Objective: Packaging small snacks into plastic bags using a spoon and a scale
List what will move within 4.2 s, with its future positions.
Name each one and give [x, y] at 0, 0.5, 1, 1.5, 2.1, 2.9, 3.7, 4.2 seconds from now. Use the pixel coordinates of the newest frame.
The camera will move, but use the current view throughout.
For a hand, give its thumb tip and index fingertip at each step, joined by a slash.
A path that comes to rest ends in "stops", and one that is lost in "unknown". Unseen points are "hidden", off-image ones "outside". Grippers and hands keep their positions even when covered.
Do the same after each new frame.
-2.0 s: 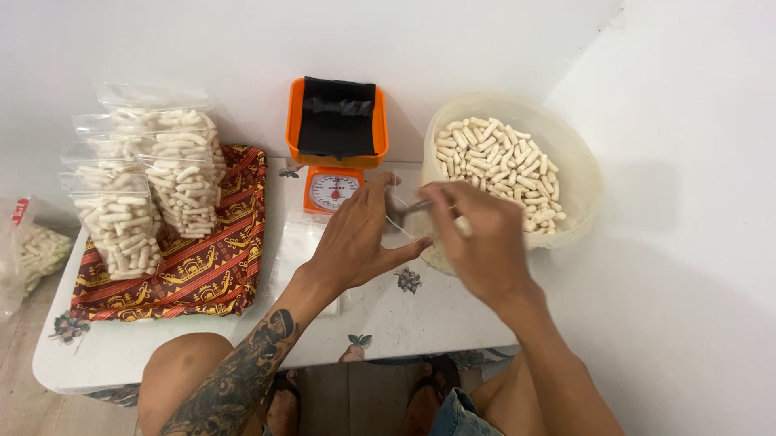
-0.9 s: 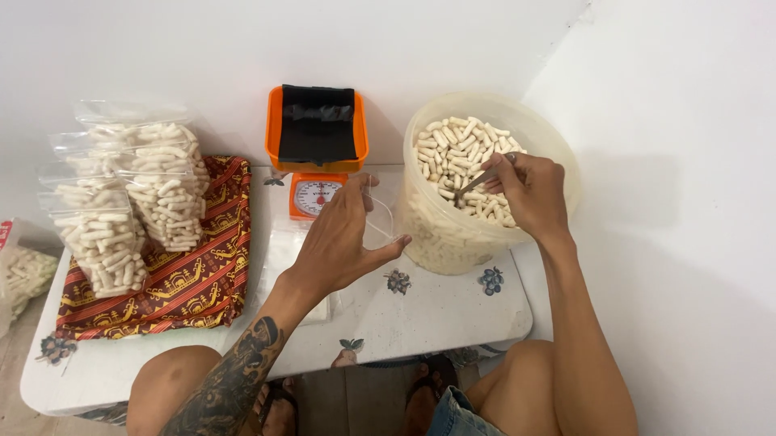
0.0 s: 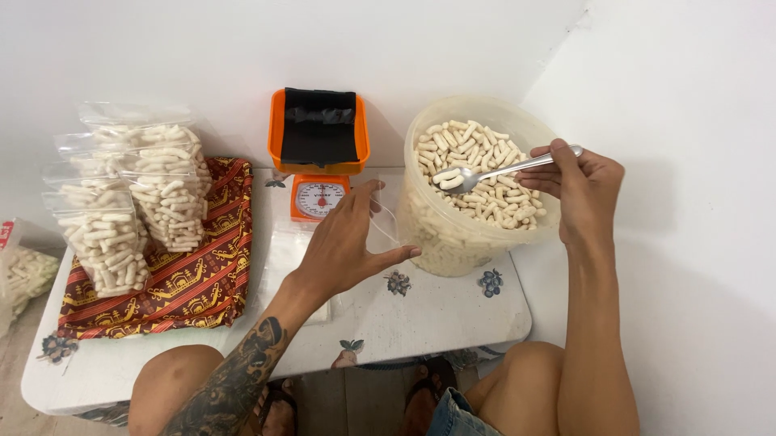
metal spoon: [500, 171] [391, 218] [392, 218] [506, 152] [483, 179] [510, 168] [488, 172] [405, 198]
right hand: [557, 143]/[534, 153] [410, 205]/[404, 204] [412, 202]/[403, 209] [556, 136]/[532, 143] [522, 156]/[501, 167] [558, 146]/[534, 155] [534, 140]/[515, 151] [440, 182]/[429, 182]

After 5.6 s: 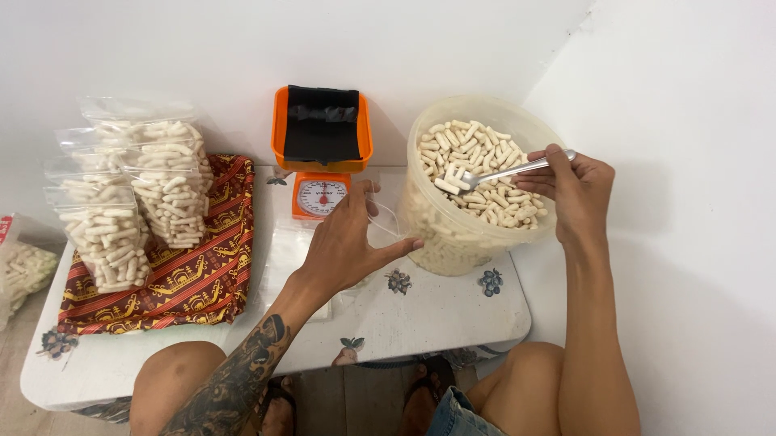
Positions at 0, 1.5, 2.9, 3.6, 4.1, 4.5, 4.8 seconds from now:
metal spoon: [507, 172] [535, 177] [522, 200] stops
clear zip bag, partly filled with snacks: [380, 228] [380, 228] [373, 223] [356, 213] [340, 208] [345, 203] [343, 197]
left hand: [419, 243]/[375, 191] [419, 248]/[375, 190] [413, 244]/[367, 179] [397, 224]/[348, 164] [384, 215]/[327, 160] [376, 212]/[321, 156] [353, 200]/[323, 162]
right hand: [552, 148]/[529, 159] [581, 145]/[561, 160] [527, 185]/[540, 178] [410, 231]/[394, 214] [363, 259]/[365, 229] [370, 224]/[363, 223] [373, 200]/[367, 200]

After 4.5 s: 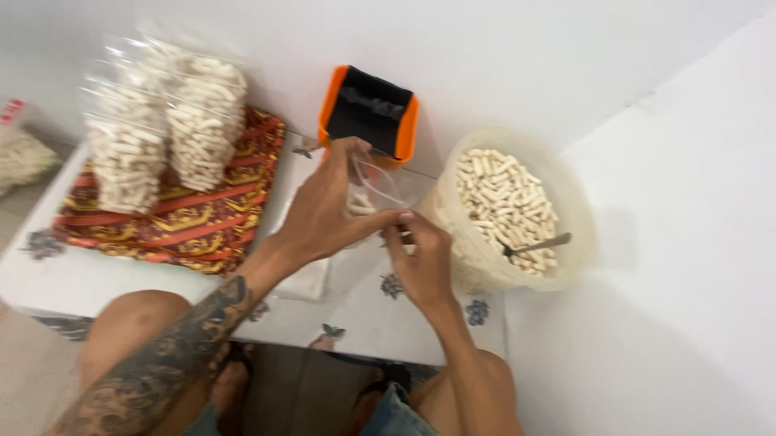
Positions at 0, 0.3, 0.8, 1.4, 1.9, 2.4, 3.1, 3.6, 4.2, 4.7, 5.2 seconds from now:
clear zip bag, partly filled with snacks: [375, 197] [377, 192] [374, 215] [379, 217] [380, 211] [386, 213] [380, 177] [412, 188] [390, 207] [390, 209] [386, 202]
left hand: [405, 216]/[367, 147] [390, 200]/[370, 154] [378, 204]/[373, 192] [384, 210]/[380, 206] [385, 212]/[387, 201] [385, 213]/[378, 202] [375, 179]/[365, 181] [400, 201]/[392, 159] [393, 226]/[392, 209] [392, 220]/[389, 209] [390, 215]/[391, 204]
right hand: [389, 225]/[383, 221] [402, 203]/[396, 201] [383, 207]/[388, 203] [386, 222]/[392, 212] [387, 219]/[390, 212] [390, 216]/[395, 212] [380, 215]/[430, 183] [388, 226]/[401, 188] [395, 222]/[399, 214] [393, 221]/[399, 220] [395, 216]/[400, 213]

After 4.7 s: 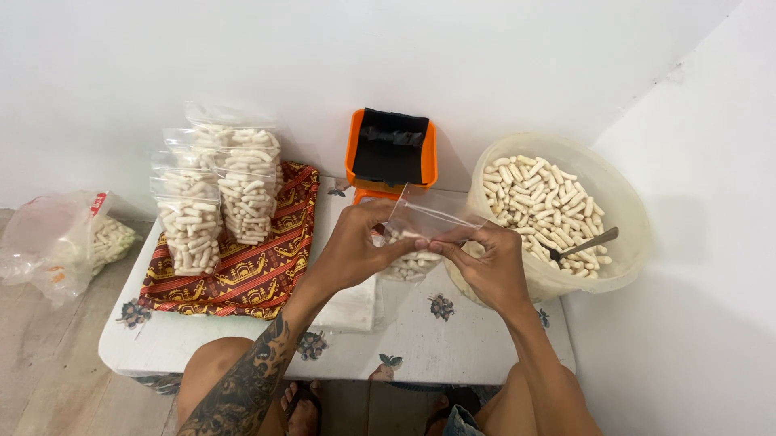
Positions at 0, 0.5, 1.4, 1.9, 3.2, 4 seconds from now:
clear zip bag, partly filled with snacks: [422, 234] [417, 229] [420, 239] [420, 239] [416, 241] [408, 222]
left hand: [425, 244]/[420, 235] [423, 241]/[421, 229] [421, 244]/[418, 233] [422, 242]/[415, 237] [419, 246]/[419, 238] [410, 219]/[390, 228]

